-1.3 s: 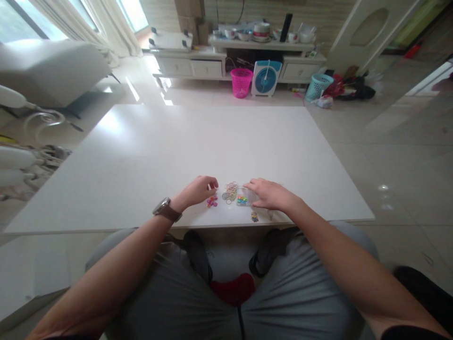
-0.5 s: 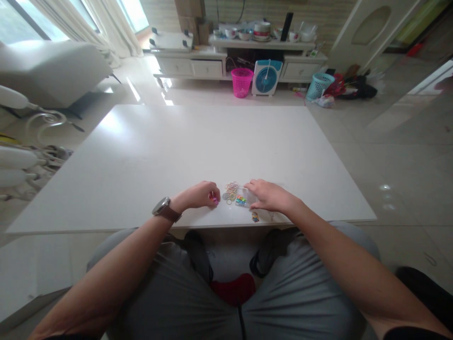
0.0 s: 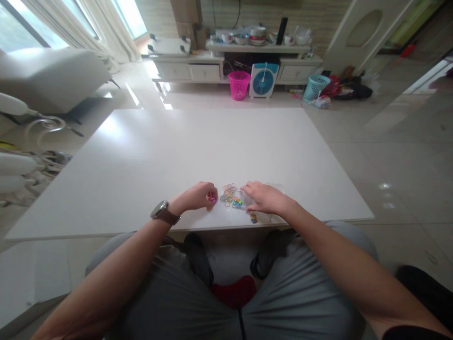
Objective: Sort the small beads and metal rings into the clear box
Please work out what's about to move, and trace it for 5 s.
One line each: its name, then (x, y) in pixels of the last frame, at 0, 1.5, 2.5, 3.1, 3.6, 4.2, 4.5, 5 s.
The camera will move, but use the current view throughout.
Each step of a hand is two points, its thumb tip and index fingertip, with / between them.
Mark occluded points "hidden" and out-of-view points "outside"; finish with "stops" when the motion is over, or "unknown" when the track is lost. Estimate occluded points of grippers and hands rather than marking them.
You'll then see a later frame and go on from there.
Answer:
bunch of small pink beads: (212, 199) (246, 197) hidden (248, 202) (246, 200) (243, 196) (249, 200) (246, 202)
left hand: (210, 204)/(214, 205) (231, 194)/(231, 192) (230, 192)/(230, 192) (230, 192)/(230, 192) (232, 196)/(233, 193) stops
right hand: (248, 210)/(242, 194) (249, 201)/(248, 205) (247, 201)/(246, 205) (255, 204)/(249, 206) (239, 200)/(238, 200) (242, 200)/(241, 201) (251, 203)/(250, 205) (250, 204)/(246, 208)

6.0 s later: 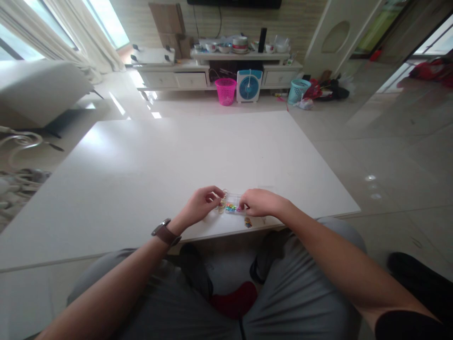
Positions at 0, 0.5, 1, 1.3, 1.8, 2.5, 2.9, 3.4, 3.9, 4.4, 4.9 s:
left hand: (223, 200)/(224, 199) (223, 199)/(224, 199) (204, 195)/(207, 197) (204, 203)/(205, 204) (216, 204)/(216, 201) (225, 205)/(224, 195) (224, 203)/(223, 196) (223, 202)/(223, 198) (222, 203)/(222, 198) (214, 197)/(214, 197) (204, 219)/(207, 213)
right hand: (247, 211)/(241, 212) (249, 209)/(241, 210) (249, 209)/(244, 210) (247, 207)/(243, 209) (235, 206)/(236, 207) (236, 202)/(236, 203) (244, 207)/(244, 206) (241, 210)/(240, 206) (246, 209)/(244, 211) stops

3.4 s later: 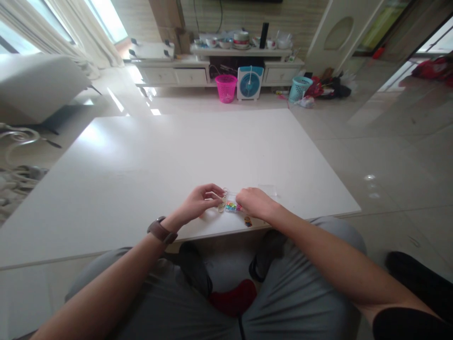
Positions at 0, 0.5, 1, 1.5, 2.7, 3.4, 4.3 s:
left hand: (224, 201)/(223, 196) (222, 201)/(222, 196) (214, 196)/(214, 195) (204, 218)/(207, 212) (208, 210)/(212, 204) (229, 208)/(228, 191) (222, 197)/(223, 195)
right hand: (241, 209)/(240, 204) (246, 208)/(244, 210) (248, 206)/(248, 208) (248, 207)/(247, 210) (244, 203)/(245, 205) (230, 207)/(229, 207) (245, 206)/(244, 208)

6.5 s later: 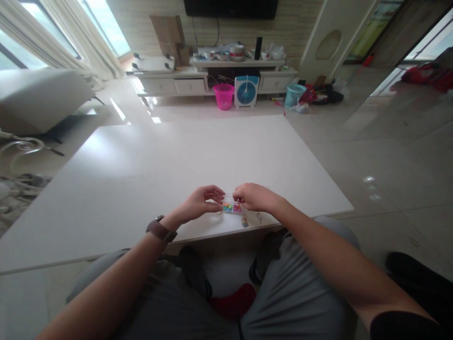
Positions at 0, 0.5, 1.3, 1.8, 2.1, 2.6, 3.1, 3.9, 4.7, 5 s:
left hand: (224, 209)/(224, 198) (223, 210)/(223, 199) (225, 204)/(224, 194) (226, 204)/(223, 196) (226, 202)/(225, 196) (217, 204)/(220, 197) (215, 207)/(220, 202) (211, 202)/(216, 201) (204, 203)/(208, 202) (204, 206)/(207, 205)
right hand: (242, 202)/(239, 205) (243, 206)/(237, 206) (226, 206)/(226, 207) (239, 204)/(237, 206) (242, 204)/(236, 206) (253, 201)/(245, 195) (253, 203)/(244, 196) (248, 201)/(242, 196) stops

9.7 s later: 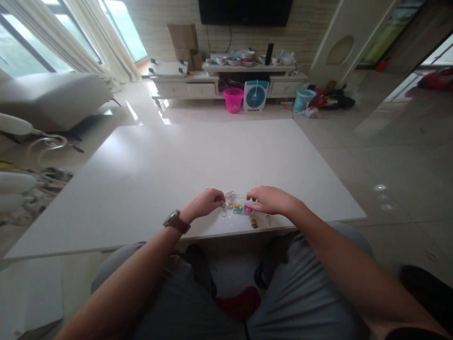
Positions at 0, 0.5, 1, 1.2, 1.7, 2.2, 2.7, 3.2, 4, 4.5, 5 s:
bunch of small metal rings: (223, 203) (225, 205) (224, 206) (225, 205) (229, 201) (231, 199) (228, 197) (231, 197) stops
left hand: (222, 202)/(224, 205) (225, 206)/(227, 209) (222, 207)/(223, 209) (222, 207)/(222, 210) (228, 203)/(229, 203) (234, 200)/(233, 199) (229, 197)/(229, 197) (229, 200)/(230, 200) (228, 199)/(231, 199) (232, 200)/(232, 200) (232, 201)/(233, 200)
right hand: (252, 207)/(249, 203) (253, 204)/(250, 201) (254, 206)/(251, 202) (252, 206)/(250, 202) (243, 206)/(244, 205) (234, 199)/(234, 201) (242, 198)/(242, 200) (245, 198)/(244, 200) (246, 204)/(243, 203) (233, 202)/(234, 203) (234, 201)/(235, 205)

